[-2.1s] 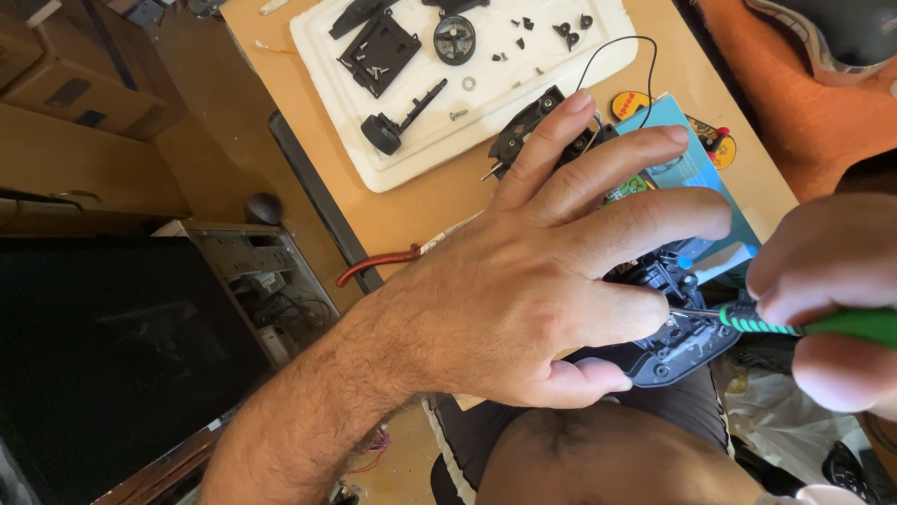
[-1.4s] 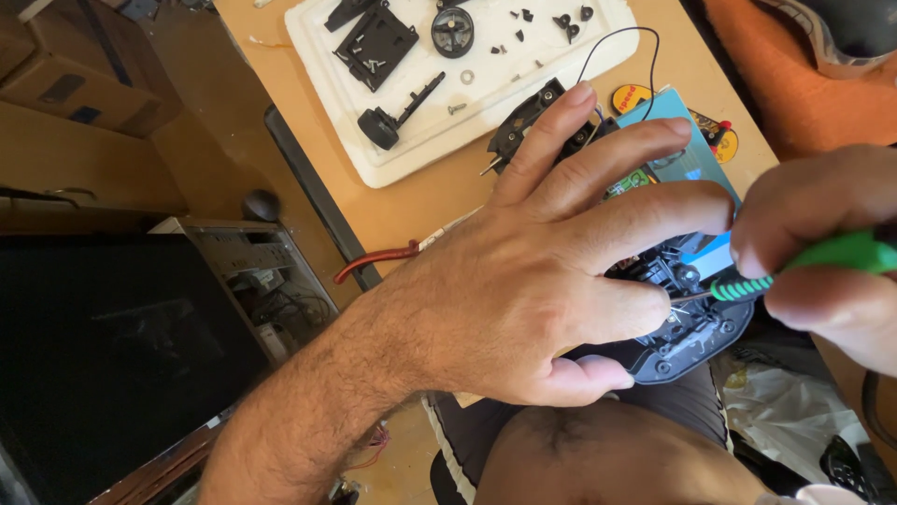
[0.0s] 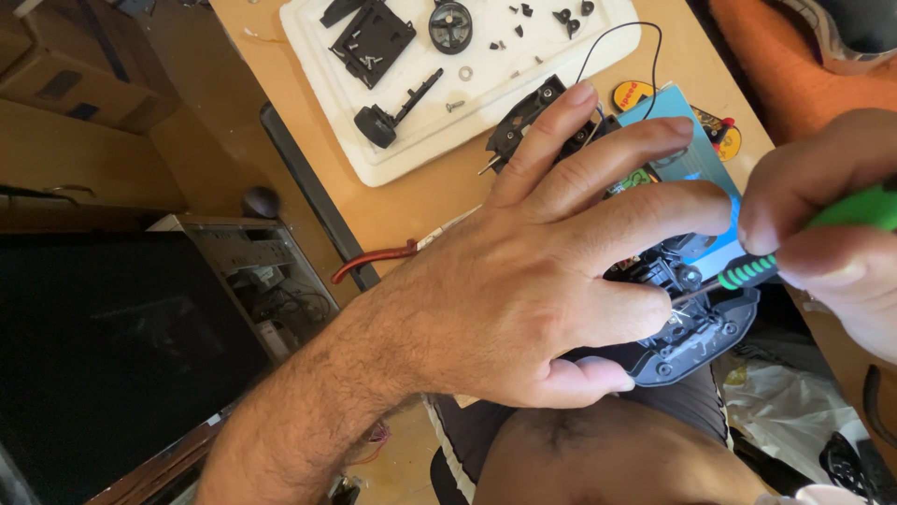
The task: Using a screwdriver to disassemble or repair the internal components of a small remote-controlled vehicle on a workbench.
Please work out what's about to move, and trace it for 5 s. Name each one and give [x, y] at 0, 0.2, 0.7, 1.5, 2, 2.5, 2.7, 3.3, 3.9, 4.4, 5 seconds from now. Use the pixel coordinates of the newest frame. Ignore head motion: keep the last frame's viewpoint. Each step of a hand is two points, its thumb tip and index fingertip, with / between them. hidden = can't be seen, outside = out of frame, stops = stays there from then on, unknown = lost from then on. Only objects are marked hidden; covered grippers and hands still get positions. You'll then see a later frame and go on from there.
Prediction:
green and black screwdriver: [792, 245] [791, 250] [790, 232] [786, 218] [788, 213] [793, 245] [784, 243] [785, 217] [787, 242] [791, 252] [799, 278]
right hand: [786, 249]/[754, 236] [801, 257]/[767, 234] [774, 235]/[744, 237] [743, 212]/[727, 234] [742, 205]/[725, 235] [786, 235]/[758, 223] [780, 233]/[748, 230] [758, 208]/[734, 231] [786, 224]/[749, 226] [786, 234]/[762, 236] [789, 270]/[785, 269]

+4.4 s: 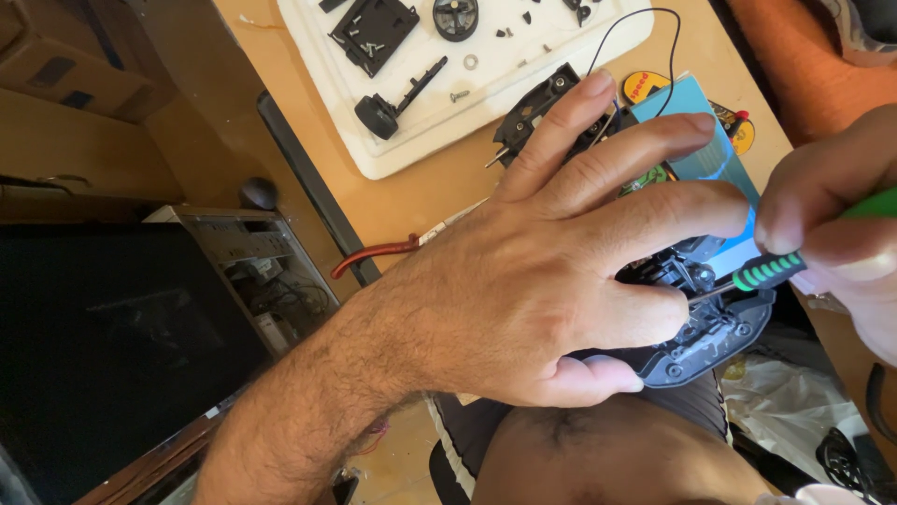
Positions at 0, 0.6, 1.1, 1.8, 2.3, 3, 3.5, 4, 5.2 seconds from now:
green and black screwdriver: [807, 252] [815, 279] [802, 245] [809, 281] [827, 307] [850, 339] [847, 328] [826, 301] [860, 307]
black RC car chassis: [641, 238] [642, 238] [642, 237] [641, 237] [654, 239] [664, 243] [661, 238] [662, 236] [674, 238]
left hand: [659, 339]/[630, 322] [657, 342]/[631, 326] [655, 340]/[629, 326] [645, 320]/[621, 328] [680, 277]/[613, 342] [653, 355]/[640, 344] [649, 354]/[638, 342] [652, 338]/[643, 339] [680, 291]/[647, 339]
right hand: [804, 234]/[776, 236] [805, 271]/[799, 270] [783, 228]/[759, 233] [796, 283]/[791, 282] unknown

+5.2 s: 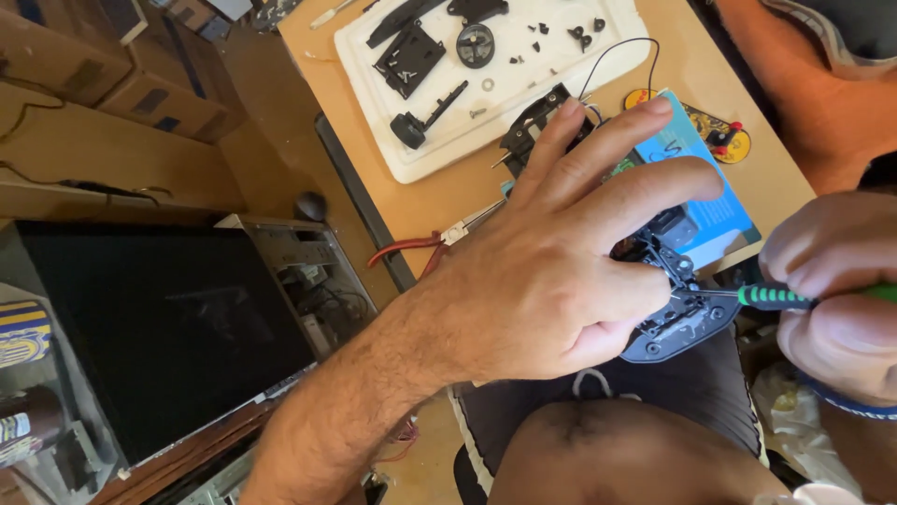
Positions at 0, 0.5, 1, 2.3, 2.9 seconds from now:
green and black screwdriver: [813, 297] [844, 293] [871, 290] [494, 356] [576, 438]
black RC car chassis: [628, 229] [625, 232] [621, 242] [612, 240] [610, 235]
left hand: [637, 275]/[602, 311] [635, 287]/[604, 318] [642, 293]/[618, 326] [653, 306]/[620, 310] [646, 291]/[632, 311]

